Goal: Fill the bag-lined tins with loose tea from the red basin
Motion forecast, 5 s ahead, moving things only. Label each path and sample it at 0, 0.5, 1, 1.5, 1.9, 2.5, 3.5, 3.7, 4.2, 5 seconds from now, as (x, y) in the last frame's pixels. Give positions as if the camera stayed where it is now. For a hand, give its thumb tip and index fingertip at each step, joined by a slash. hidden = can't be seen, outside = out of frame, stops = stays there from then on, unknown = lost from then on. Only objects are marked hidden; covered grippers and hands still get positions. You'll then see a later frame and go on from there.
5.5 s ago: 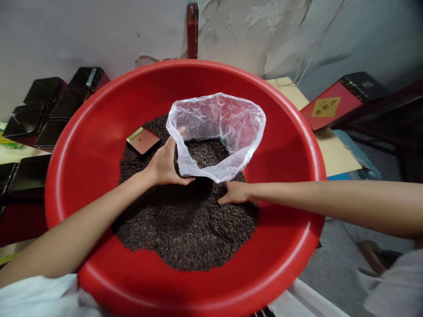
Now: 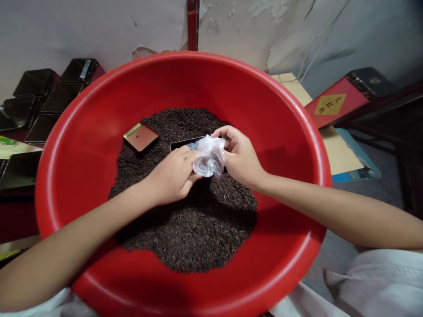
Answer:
red tea tin with yellow diamond label: (195, 167) (195, 167) (195, 167) (203, 167) (198, 165) (197, 159) (196, 156) (194, 155) (195, 159) (197, 158)
clear plastic liner bag: (209, 156) (198, 166) (193, 155) (204, 155) (194, 154) (193, 140) (194, 133) (194, 133) hidden hidden
black tin lid with gold emblem: (140, 137) (140, 137) (140, 137) (140, 137) (140, 137) (140, 137) (126, 90) (171, 95) (191, 123) (196, 132)
left hand: (200, 171)/(199, 170) (202, 169)/(199, 152) (200, 158)/(186, 144) (212, 174)/(203, 146) (190, 171)/(198, 143) (193, 162)/(199, 135) (135, 91)/(123, 90) (163, 102)/(158, 93) (170, 111)/(179, 109) (179, 130)/(175, 118)
right hand: (209, 151)/(212, 143) (202, 175)/(205, 150) (199, 149)/(198, 152) (204, 141)/(203, 134) (190, 174)/(189, 135) (187, 155)/(193, 127) (202, 119)/(207, 92) (185, 157)/(200, 79) (203, 155)/(203, 97) (207, 150)/(201, 119)

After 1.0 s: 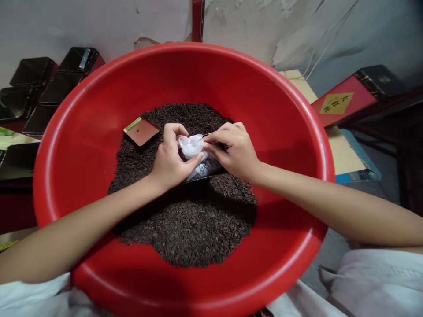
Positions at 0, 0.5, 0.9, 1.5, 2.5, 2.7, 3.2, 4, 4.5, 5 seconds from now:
red tea tin with yellow diamond label: (204, 173) (204, 164) (199, 161) (198, 155) (197, 151) (195, 151) (196, 155) (198, 154) (198, 159) (200, 171)
clear plastic liner bag: (195, 150) (205, 150) (196, 150) (195, 135) (196, 128) (196, 128) hidden hidden hidden hidden
black tin lid with gold emblem: (141, 131) (141, 131) (141, 131) (141, 131) (126, 80) (173, 86) (193, 117) (198, 128) (199, 136) (200, 157)
left hand: (202, 154)/(188, 138) (213, 171)/(204, 142) (191, 167)/(200, 139) (194, 158)/(201, 130) (136, 81)/(123, 80) (164, 93)/(159, 84) (172, 103)/(181, 103) (180, 125)/(176, 112) (180, 134)/(174, 115) (179, 125)/(185, 139)
right hand: (201, 145)/(199, 147) (206, 137)/(205, 129) (191, 170)/(190, 130) (188, 151)/(194, 122) (205, 113)/(211, 86) (186, 152)/(204, 70) (204, 151)/(206, 90) (209, 146)/(203, 114) (201, 117)/(203, 124) (191, 137)/(194, 141)

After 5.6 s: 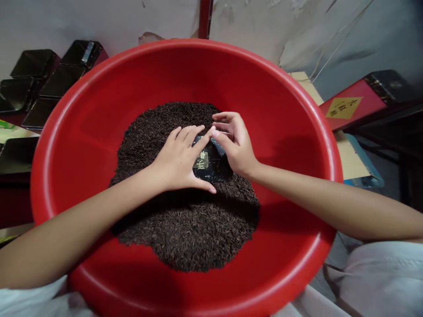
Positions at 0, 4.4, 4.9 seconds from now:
red tea tin with yellow diamond label: (206, 172) (341, 108) (339, 109)
black tin lid with gold emblem: (206, 158) (369, 80) (364, 90)
left hand: (214, 186)/(212, 129) (358, 104)/(379, 88) (415, 139)/(393, 132)

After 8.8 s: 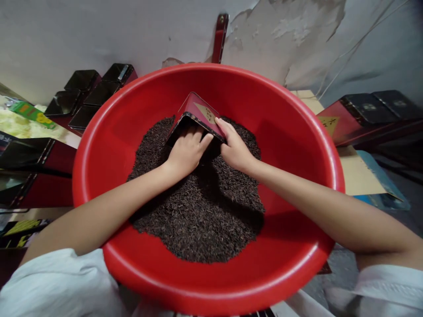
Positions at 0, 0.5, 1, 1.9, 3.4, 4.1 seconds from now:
red tea tin with yellow diamond label: (195, 123) (200, 124) (202, 132) (198, 126) (216, 127) (191, 123)
black tin lid with gold emblem: hidden hidden (134, 98) (157, 140) (157, 140) hidden
clear plastic liner bag: hidden hidden (205, 149) (211, 155) (208, 159) (205, 175)
left hand: (195, 147)/(207, 136) (220, 148)/(216, 150) (177, 135)/(178, 123) (206, 153)/(210, 154) (199, 155)/(192, 157) (198, 168)/(189, 164)
right hand: (220, 147)/(211, 121) (224, 136)/(214, 118) (226, 137)/(215, 118) (211, 142)/(205, 123) (213, 149)/(211, 134) (205, 142)/(191, 135)

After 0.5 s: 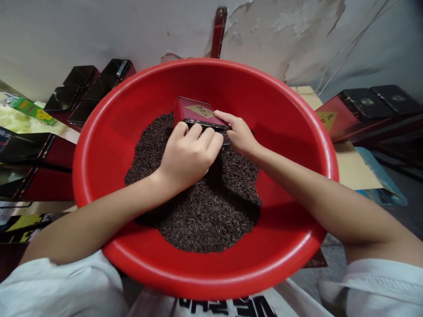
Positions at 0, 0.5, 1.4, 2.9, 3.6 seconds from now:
red tea tin with yellow diamond label: (198, 119) (200, 126) (195, 120) (213, 122) (189, 117)
black tin lid with gold emblem: hidden (132, 91) (155, 135) (155, 135) hidden
clear plastic liner bag: hidden (203, 143) (209, 149) (206, 153) (202, 168)
left hand: (216, 140)/(213, 143) (174, 129)/(176, 117) (203, 147)/(207, 148) (196, 148)/(190, 151) (194, 160)/(186, 157)
right hand: (221, 130)/(211, 112) (223, 132)/(212, 113) (208, 136)/(203, 117) (210, 144)/(209, 128) (202, 136)/(189, 130)

